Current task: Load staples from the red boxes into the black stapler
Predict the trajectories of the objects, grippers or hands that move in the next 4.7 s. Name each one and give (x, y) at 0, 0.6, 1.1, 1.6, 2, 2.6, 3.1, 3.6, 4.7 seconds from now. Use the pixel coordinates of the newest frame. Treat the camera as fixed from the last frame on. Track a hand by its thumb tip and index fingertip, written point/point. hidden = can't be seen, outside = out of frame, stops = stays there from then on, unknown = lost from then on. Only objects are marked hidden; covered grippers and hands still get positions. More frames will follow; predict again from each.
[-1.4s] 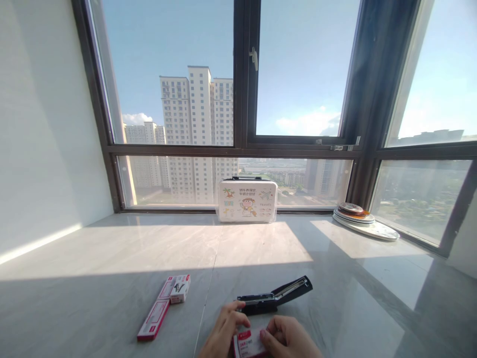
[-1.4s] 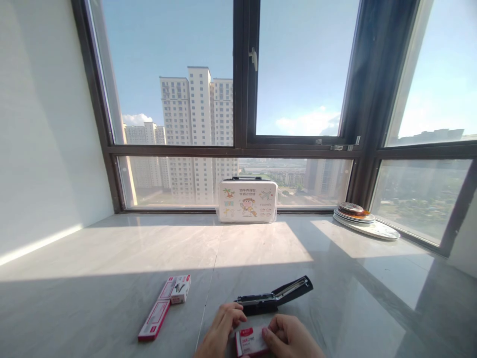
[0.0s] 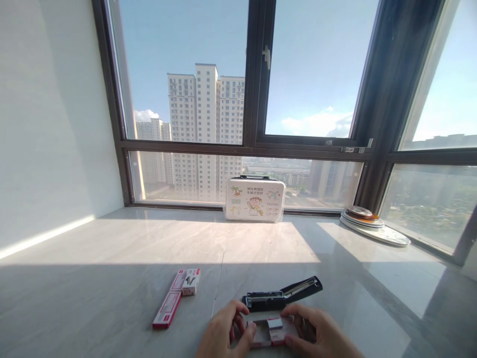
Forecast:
black stapler: (282, 295) (282, 295) (279, 296) (279, 298) (279, 297) (266, 297) (287, 296) (264, 305) (265, 309)
red staple box with sliding tray: (271, 332) (272, 339) (272, 339) (272, 339) (272, 339) (272, 339) (262, 331) (251, 320) (254, 335)
pink and white staple box: (167, 309) (167, 309) (167, 309) (167, 309) (167, 309) (167, 309) (167, 309) (167, 309) (253, 314)
silver strip of staples: (275, 323) (264, 309) (256, 298) (256, 299) (256, 299) hidden hidden hidden hidden
left hand: (252, 334)/(252, 317) (247, 313)/(248, 301) (247, 315)/(249, 304) (248, 315)/(248, 305) (249, 316)/(248, 307) (242, 320)/(250, 300) (254, 356)/(265, 316) (247, 346)/(250, 295) (252, 334)/(253, 298)
right hand: (286, 339)/(285, 322) (267, 325)/(264, 323) (259, 300)/(256, 301) (276, 305)/(279, 313) (286, 274)/(287, 281) (265, 300)/(265, 298) (286, 291)/(282, 303) (263, 301)/(255, 301) (267, 307)/(264, 307)

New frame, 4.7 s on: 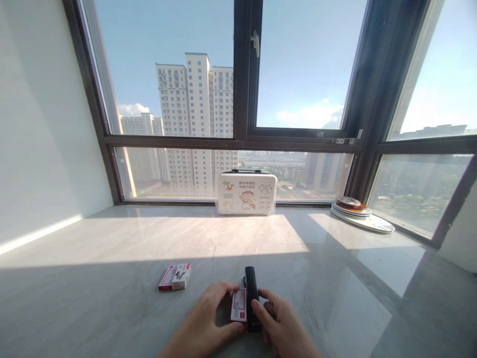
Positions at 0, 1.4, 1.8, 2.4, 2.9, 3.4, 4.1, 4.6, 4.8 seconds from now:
black stapler: (252, 298) (250, 298) (251, 298) (252, 296) (253, 297) (289, 289) (353, 282) stops
red staple box with sliding tray: (238, 318) (238, 318) (238, 318) (238, 318) (240, 333) (282, 316) (350, 306) stops
pink and white staple box: (238, 304) (238, 321) (238, 321) (238, 321) (240, 326) (282, 309) (350, 299) stops
pink and white staple box: (167, 277) (237, 303) (238, 302) (238, 302) (241, 308) (282, 300) (351, 291) stops
small white box with black picture: (181, 276) (181, 276) (181, 276) (218, 279) (239, 281) (271, 277) (330, 270) stops
left hand: (237, 323)/(239, 289) (241, 326)/(235, 296) (225, 292)/(223, 271) (220, 269)/(209, 294) (236, 274)/(232, 297) (273, 273)/(267, 302) (338, 277)/(333, 283) (249, 255)/(251, 263) (235, 275)/(234, 270)
right hand: (252, 297)/(251, 297) (251, 298)/(250, 295) (262, 291)/(262, 284) (248, 333)/(260, 281) (247, 337)/(243, 307) (290, 325)/(281, 300) (366, 310)/(349, 288) (382, 346)/(398, 355) (319, 340)/(333, 353)

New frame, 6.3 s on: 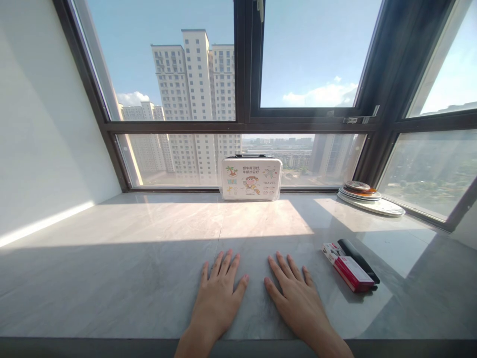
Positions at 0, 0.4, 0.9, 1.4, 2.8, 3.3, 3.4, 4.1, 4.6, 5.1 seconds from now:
black stapler: (359, 263) (359, 263) (359, 263) (359, 263) (359, 263) (316, 259) (298, 259) (278, 266) (277, 268) (276, 270)
red staple box with sliding tray: (353, 283) (353, 283) (353, 283) (353, 283) (353, 283) (308, 280) (288, 281) (262, 282) (244, 283) (244, 283)
pink and white staple box: (354, 277) (354, 277) (354, 277) (354, 277) (354, 277) (308, 274) (288, 275) (251, 275) (217, 253) (212, 252)
pink and white staple box: (356, 270) (356, 270) (356, 270) (356, 270) (356, 270) (309, 266) (289, 267) (251, 266) (216, 247) (190, 278)
small white box with black picture: (332, 252) (332, 252) (332, 252) (332, 252) (332, 252) (296, 248) (280, 248) (250, 245) stops

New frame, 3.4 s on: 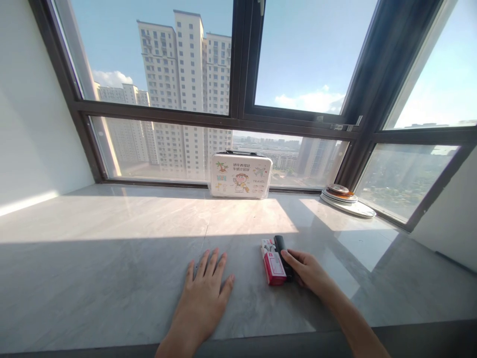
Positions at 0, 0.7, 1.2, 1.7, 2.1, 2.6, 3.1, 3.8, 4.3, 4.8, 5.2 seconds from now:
black stapler: (284, 257) (265, 264) (265, 266) (263, 268) (263, 267) (262, 268) (246, 269) (256, 268) stops
red staple box with sliding tray: (274, 278) (248, 280) (230, 282) (230, 282) (230, 282) (232, 278) (246, 296) (245, 295) (247, 297) (251, 298) (244, 297)
pink and white staple box: (274, 272) (238, 274) (203, 252) (198, 251) stops
pink and white staple box: (275, 265) (238, 265) (203, 246) (172, 278) (168, 286) stops
small white box with black picture: (268, 247) (239, 245) stops
left hand: (231, 278)/(228, 256) (244, 268)/(234, 246) (207, 249)/(202, 252) (176, 274)/(173, 271) (221, 276)/(220, 261) (235, 281)/(231, 273) (237, 308)/(238, 276) (230, 307)/(231, 283) (228, 310)/(237, 287) (219, 317)/(226, 294) (220, 317)/(226, 296)
right hand: (283, 252)/(277, 263) (266, 255)/(264, 254) (265, 258)/(261, 254) (264, 259)/(261, 255) (263, 258)/(260, 256) (263, 261)/(263, 253) (250, 262)/(240, 257) (291, 247)/(282, 245) (267, 285)/(270, 308) (268, 284)/(274, 302) (246, 268)/(245, 284)

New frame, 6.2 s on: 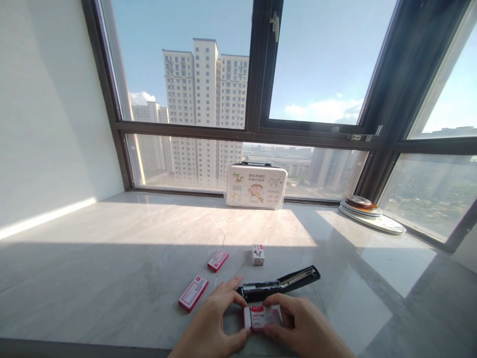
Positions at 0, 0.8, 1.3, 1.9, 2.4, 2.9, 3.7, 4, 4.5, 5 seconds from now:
black stapler: (279, 285) (279, 285) (279, 285) (279, 285) (279, 285) (281, 287) (259, 283) (259, 280) (259, 280) (263, 282)
red staple box with sliding tray: (262, 317) (264, 312) (255, 313) (273, 314) (260, 312) (264, 314) (268, 314) (256, 314) (210, 292) (228, 286)
pink and white staple box: (218, 260) (218, 260) (218, 260) (218, 260) (218, 260) (218, 260) (218, 260) (218, 260) (218, 260) (227, 260)
silver strip of staples: (253, 286) (253, 286) (248, 291) (260, 319) hidden hidden hidden hidden hidden hidden
left hand: (241, 332)/(246, 311) (243, 327)/(250, 303) (245, 327)/(250, 306) (238, 300)/(231, 324) (248, 300)/(248, 324) (253, 305)/(256, 297) (255, 304)/(256, 309) (257, 318)/(258, 315) (215, 293)/(209, 294) (234, 284)/(233, 256)
right hand: (268, 330)/(266, 310) (263, 275)/(256, 292) (250, 292)/(250, 297) (289, 293)/(300, 316) (268, 295)/(276, 320) (320, 279)/(315, 274) (254, 289)/(259, 286) (255, 283)/(259, 283) (255, 281)/(256, 277) (263, 284)/(260, 284)

